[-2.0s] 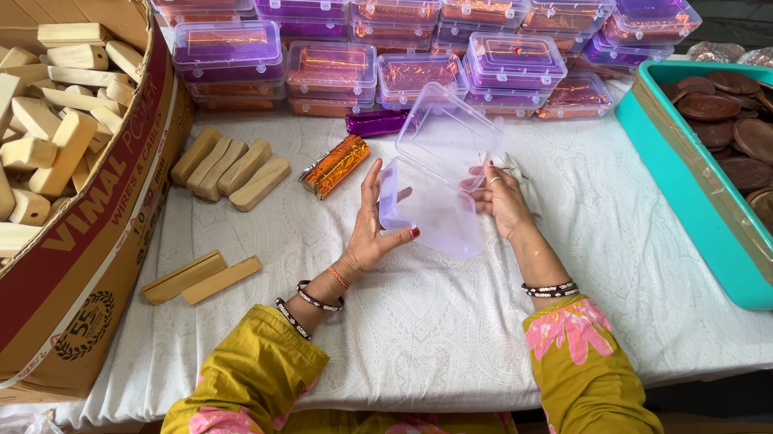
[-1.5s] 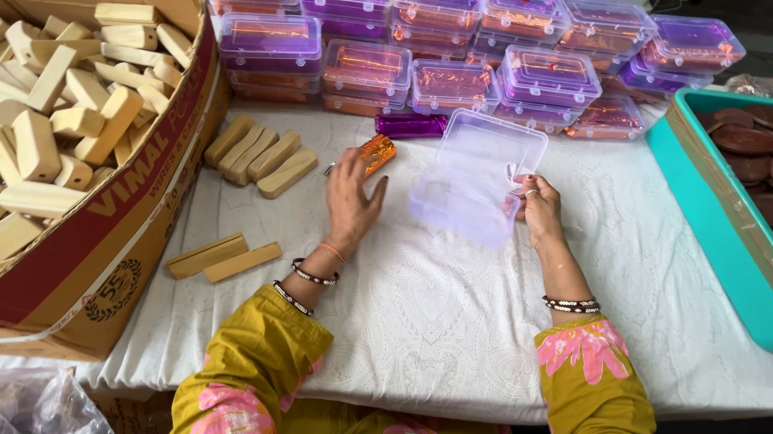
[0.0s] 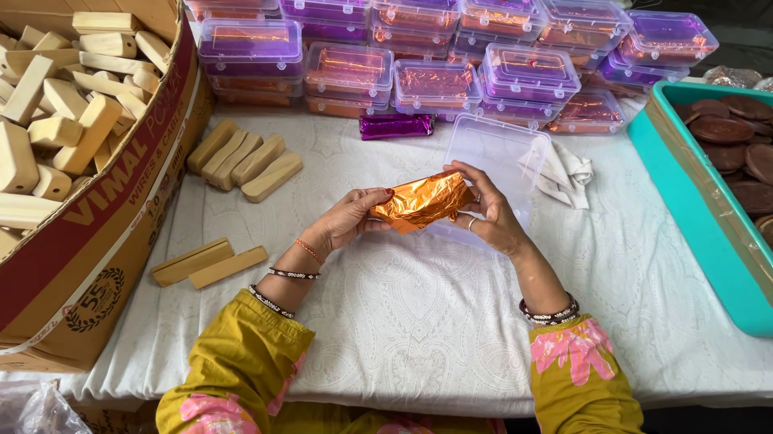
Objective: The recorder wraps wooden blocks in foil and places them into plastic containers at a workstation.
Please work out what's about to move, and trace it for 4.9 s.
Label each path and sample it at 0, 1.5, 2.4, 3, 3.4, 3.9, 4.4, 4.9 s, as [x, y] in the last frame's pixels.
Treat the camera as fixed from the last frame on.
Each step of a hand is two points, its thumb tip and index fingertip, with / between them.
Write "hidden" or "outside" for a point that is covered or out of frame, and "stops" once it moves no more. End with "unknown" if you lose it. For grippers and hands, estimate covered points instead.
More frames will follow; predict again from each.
orange foil-wrapped block: [422, 200] [435, 209] [424, 206] [424, 201] [425, 203] [429, 204] [421, 207] [453, 197]
left hand: [388, 189]/[402, 196] [411, 223]/[416, 182] [406, 208]/[411, 191] [406, 202]/[406, 191] [414, 214]/[410, 197] [409, 207]/[410, 196] [404, 201]/[404, 192] [406, 205]/[409, 183]
right hand: [454, 218]/[454, 167] [452, 205]/[449, 193] [443, 216]/[440, 194] [443, 209]/[441, 189] [455, 199]/[445, 190] [449, 203]/[445, 194] [434, 229]/[437, 192] [467, 214]/[469, 181]

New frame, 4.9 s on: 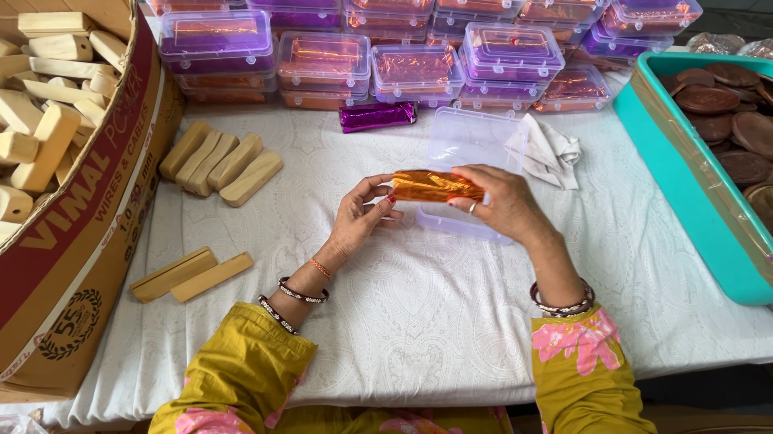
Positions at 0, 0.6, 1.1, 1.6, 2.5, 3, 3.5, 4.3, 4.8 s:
orange foil-wrapped block: [437, 187] [464, 209] [458, 213] [464, 217] stops
purple foil-wrapped block: [378, 116] [378, 116] [378, 116] [378, 116] [388, 115] [386, 115] [377, 149] [406, 196] [460, 185]
left hand: [390, 198]/[391, 175] [395, 203]/[398, 187] [395, 205]/[399, 193] [383, 200]/[388, 192] [367, 121]/[369, 103] [368, 122]/[368, 111] [357, 162]/[356, 148] [381, 212]/[399, 192] [395, 221]/[405, 194]
right hand: [452, 204]/[452, 170] [477, 221]/[474, 199] [473, 224]/[469, 210] [477, 189]/[482, 178] [477, 190]/[485, 181] [477, 189]/[486, 179] [477, 189]/[485, 179] [423, 225]/[419, 183] [475, 207]/[473, 173]

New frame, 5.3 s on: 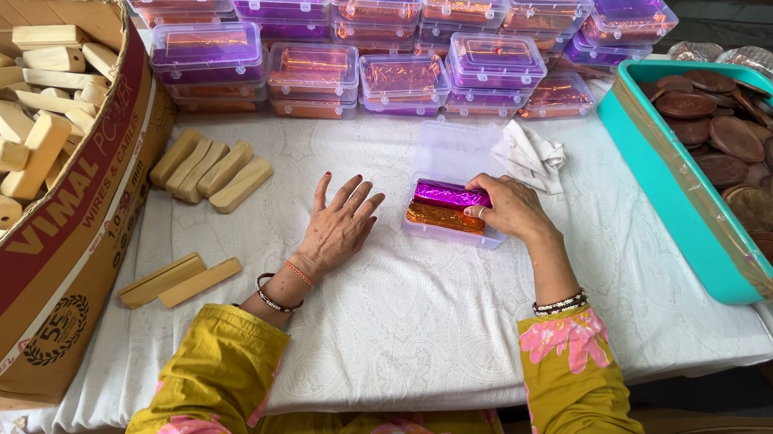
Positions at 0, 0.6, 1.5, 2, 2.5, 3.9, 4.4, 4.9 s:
clear plastic hinged container: [457, 195] [457, 195] [456, 205] [408, 214] [405, 211] [398, 185] [391, 178] [339, 98]
orange foil-wrapped block: [444, 218] [444, 218] [444, 218] [444, 218] [444, 218] [394, 200] [389, 194] [338, 116]
purple foil-wrapped block: [451, 195] [449, 195] [408, 199] [408, 199] [408, 199] [396, 173] [386, 169] [333, 93]
left hand: [372, 219]/[382, 197] [371, 222]/[377, 203] [379, 225]/[380, 200] [373, 214]/[372, 178] [381, 226]/[380, 195] [362, 204]/[344, 162] [359, 191]/[336, 163] [302, 128]/[279, 103]
right hand: [468, 214]/[472, 190] [467, 207]/[461, 191] [533, 146]/[498, 161] [442, 190]/[434, 185] [425, 197]/[425, 178] [440, 191]/[447, 159] [451, 178]/[437, 172] [435, 199]/[428, 182]

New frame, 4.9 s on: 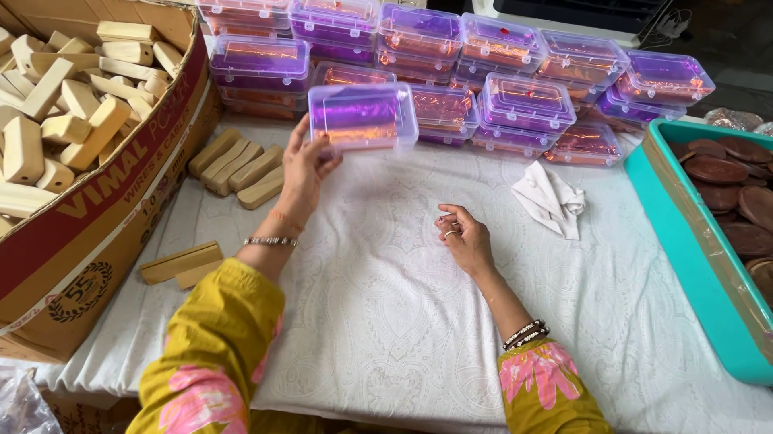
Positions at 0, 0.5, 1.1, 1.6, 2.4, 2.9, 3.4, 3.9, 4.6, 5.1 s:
clear plastic hinged container: [362, 117] [361, 85] [352, 80] stops
orange foil-wrapped block: [360, 134] [358, 94] [348, 91] stops
purple foil-wrapped block: [359, 112] [358, 77] [350, 72] stops
white wiping cloth: [550, 199] [550, 199] [550, 199] [550, 199] [550, 199] [550, 199] [535, 190] [544, 214] [485, 409] [408, 295]
left hand: [326, 140]/[310, 115] [341, 96]/[313, 101] [373, 146]/[368, 141] [387, 197]/[380, 170] outside/[461, 427] [422, 280]/[426, 245] stops
right hand: [444, 224]/[440, 208] [441, 228]/[439, 217] [438, 228]/[437, 221] [443, 213]/[442, 210] [435, 245]/[441, 217] [414, 389]/[418, 335] [507, 201]/[533, 171] [524, 217]/[546, 205] outside/[463, 402] [408, 326]/[397, 293]

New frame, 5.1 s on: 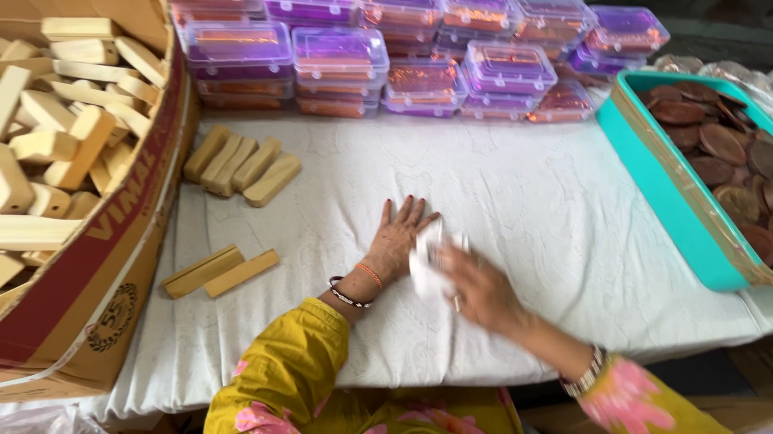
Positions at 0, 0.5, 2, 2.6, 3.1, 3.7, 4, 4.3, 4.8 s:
white wiping cloth: [432, 259] [383, 135] [418, 183] [421, 179] [430, 181] [392, 193] [442, 167] [396, 192] [455, 165]
pale wooden block: [273, 180] [273, 180] [273, 180] [283, 163] [401, 200] [414, 202] [419, 202] stops
left hand: [439, 244]/[437, 213] [439, 242]/[433, 211] [432, 233]/[425, 207] [307, 165]/[288, 145] [400, 223]/[399, 188] [414, 233]/[402, 199] [412, 223]/[400, 204] [401, 209]/[396, 206] [412, 211]/[400, 199]
right hand: [439, 286]/[426, 258] [384, 150]/[390, 131] [420, 193]/[417, 172] [422, 193]/[424, 173] [429, 192]/[435, 174] [393, 210]/[397, 185] [439, 184]/[443, 177] [408, 195]/[416, 169] [449, 172]/[456, 167]

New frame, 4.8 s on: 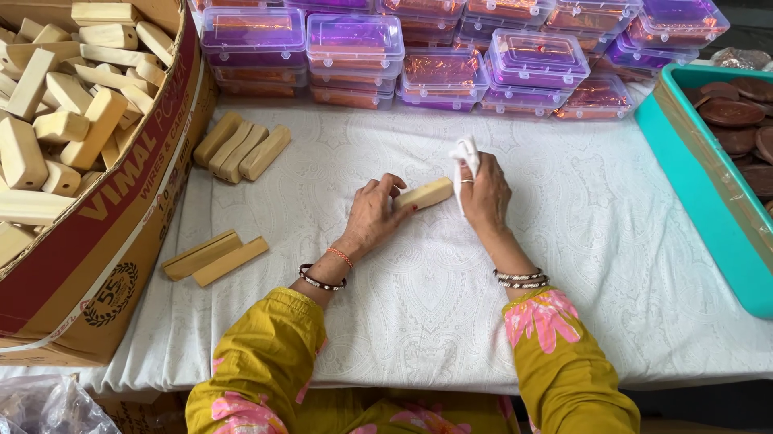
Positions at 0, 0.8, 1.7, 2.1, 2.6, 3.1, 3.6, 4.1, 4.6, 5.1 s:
white wiping cloth: [465, 160] [416, 174] [417, 183] [470, 164] [443, 169] [406, 185] [396, 190] [437, 176] [399, 199] [394, 202]
pale wooden block: [424, 195] [408, 204] [419, 198] [425, 195] [420, 196] [404, 203] [412, 200] [421, 197] [431, 176] [435, 179]
left hand: [414, 206]/[403, 193] [413, 228]/[394, 189] [404, 199]/[397, 197] [410, 214]/[402, 196] [409, 212]/[398, 197] [396, 200]/[393, 190] [408, 209]/[397, 191] [414, 216]/[405, 190] [414, 209]/[421, 208] [402, 196]/[419, 203]
right hand: [457, 167]/[465, 163] [420, 183]/[431, 170] [410, 193]/[416, 185] [462, 168]/[473, 162] [440, 178]/[451, 171] [417, 198]/[419, 174] [409, 195]/[416, 174] [436, 180]/[445, 174] [394, 208]/[405, 180] [406, 202]/[416, 176]

